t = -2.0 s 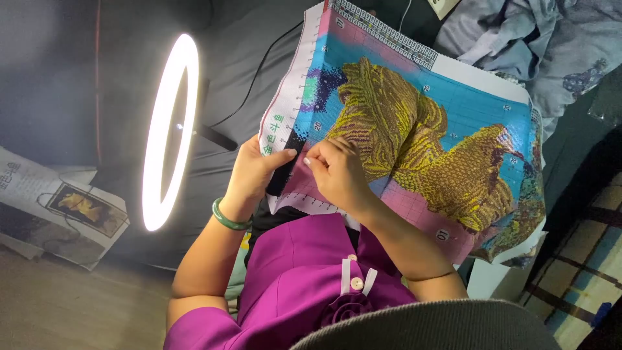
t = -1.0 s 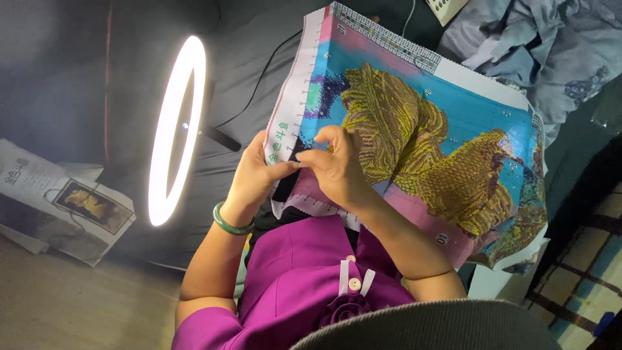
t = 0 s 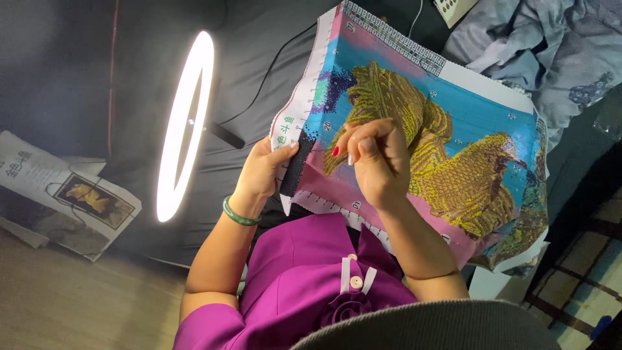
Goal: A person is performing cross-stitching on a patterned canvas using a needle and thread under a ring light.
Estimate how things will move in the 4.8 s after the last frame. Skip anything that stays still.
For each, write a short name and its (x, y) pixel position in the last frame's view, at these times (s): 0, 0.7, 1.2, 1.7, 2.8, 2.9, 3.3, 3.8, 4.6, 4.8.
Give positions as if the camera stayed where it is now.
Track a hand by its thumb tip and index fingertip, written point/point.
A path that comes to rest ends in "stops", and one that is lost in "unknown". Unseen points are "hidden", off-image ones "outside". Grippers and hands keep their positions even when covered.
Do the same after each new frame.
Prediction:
needle with thread: (345, 127) (367, 127) (311, 160) (310, 157) (309, 158) (305, 156) (353, 143) (315, 157) (309, 153) (309, 154)
left hand: (303, 144)/(299, 136) (303, 142)/(299, 137) (317, 154)/(303, 135) (317, 154)/(302, 133) (320, 157)/(306, 136) (317, 165)/(304, 139) (312, 161)/(301, 138) (311, 155)/(301, 141) stops
right hand: (368, 139)/(358, 146) (397, 140)/(394, 140) (321, 162)/(315, 164) (318, 162)/(314, 159) (310, 155)/(318, 141) (309, 154)/(305, 143) (360, 151)/(355, 164) (324, 159)/(321, 161) (319, 159)/(314, 157) (319, 160)/(314, 157)

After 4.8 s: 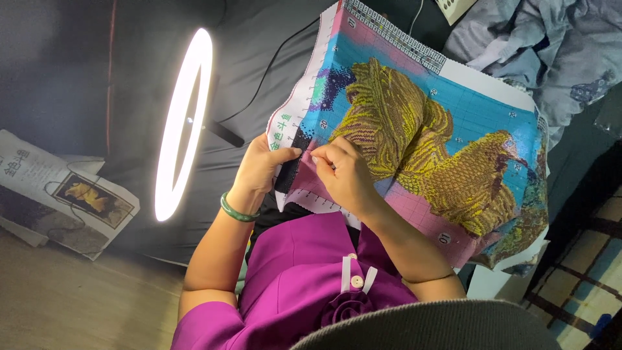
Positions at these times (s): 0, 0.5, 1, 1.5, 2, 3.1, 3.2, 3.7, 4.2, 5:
left hand: (310, 154)/(300, 139) (312, 153)/(300, 138) (313, 153)/(300, 138) (316, 156)/(305, 139) (317, 160)/(306, 149) (316, 158)/(303, 138) (317, 158)/(301, 136) (317, 160)/(302, 138) (318, 161)/(307, 139) (313, 166)/(300, 143)
right hand: (319, 159)/(314, 156) (318, 159)/(313, 158) (319, 158)/(314, 157) (317, 157)/(317, 160) (311, 156)/(315, 170) (320, 162)/(316, 162) (319, 163)/(316, 162) (319, 162)/(318, 163) (318, 160)/(318, 163) (302, 163)/(306, 154)

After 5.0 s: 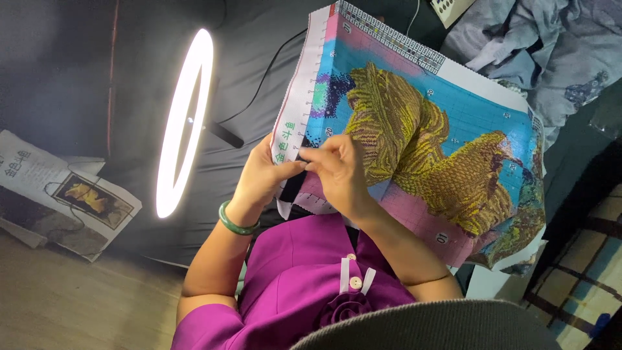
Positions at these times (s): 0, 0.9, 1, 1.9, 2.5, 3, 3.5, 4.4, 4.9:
needle with thread: (303, 159) (313, 155) (326, 154) (305, 164) (305, 162) (305, 162) (306, 159) (314, 180) (338, 106)
left hand: (311, 166)/(298, 143) (310, 164)/(300, 151) (321, 169)/(306, 146) (309, 167)/(296, 144) (309, 165)/(297, 141) (313, 164)/(299, 142) (304, 154)/(295, 141) (305, 157)/(296, 138) (310, 160)/(298, 139)
right hand: (300, 162)/(303, 154) (319, 163)/(322, 175) (347, 155)/(342, 164) (311, 167)/(308, 166) (311, 167)/(308, 165) (313, 167)/(308, 165) (313, 162)/(310, 161) (316, 185)/(316, 188) (336, 115)/(336, 121)

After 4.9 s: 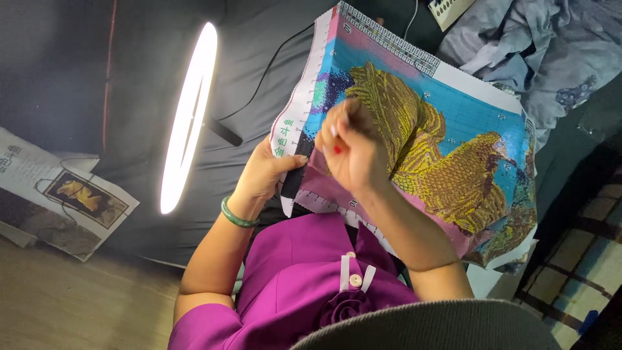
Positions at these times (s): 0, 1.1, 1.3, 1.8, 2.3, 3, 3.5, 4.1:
needle with thread: (344, 105) (314, 155) (313, 154) (312, 154) (313, 157) stops
right hand: (342, 114)/(341, 120) (319, 157)/(316, 160) (318, 155)/(317, 158) (317, 154)/(315, 158) (318, 160)/(318, 162) (317, 163)/(315, 162) (317, 162)/(313, 162) (312, 160)/(313, 162)

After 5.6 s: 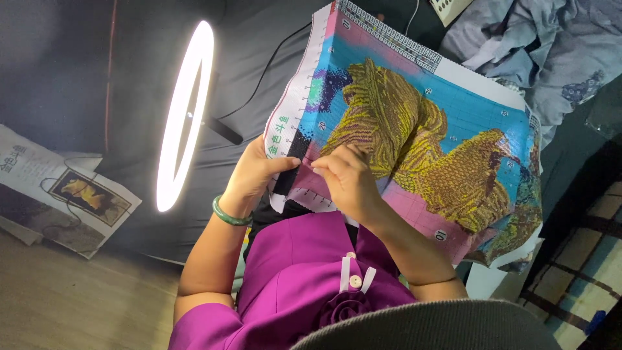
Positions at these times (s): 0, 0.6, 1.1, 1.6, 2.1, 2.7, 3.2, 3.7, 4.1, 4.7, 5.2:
left hand: (311, 160)/(298, 140) (310, 161)/(297, 140) (309, 156)/(298, 139) (311, 156)/(299, 136) (308, 166)/(299, 151) (297, 149)/(295, 143) (307, 159)/(298, 138) (309, 158)/(298, 137) (310, 159)/(301, 140) (302, 156)/(297, 150) (308, 163)/(299, 143)
right hand: (317, 166)/(314, 168) (315, 164)/(310, 162) (315, 160)/(313, 159) (311, 159)/(311, 159) (305, 167)/(311, 174) (322, 162)/(320, 166) (314, 166)/(312, 163) (315, 164)/(314, 165) (312, 161)/(315, 161) (319, 162)/(318, 176) (328, 156)/(324, 160)

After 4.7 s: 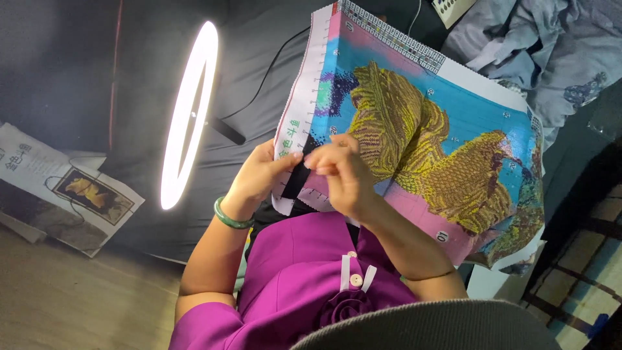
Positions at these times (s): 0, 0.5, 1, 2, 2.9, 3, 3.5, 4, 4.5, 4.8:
needle with thread: (306, 161) (320, 157) (309, 165) (313, 164) (339, 150) (336, 145) (311, 165) stops
right hand: (320, 162)/(319, 175) (329, 156)/(325, 160) (316, 169)/(313, 167) (318, 165)/(317, 166) (349, 149)/(343, 154) (347, 150)/(337, 150) (316, 170)/(315, 168) stops

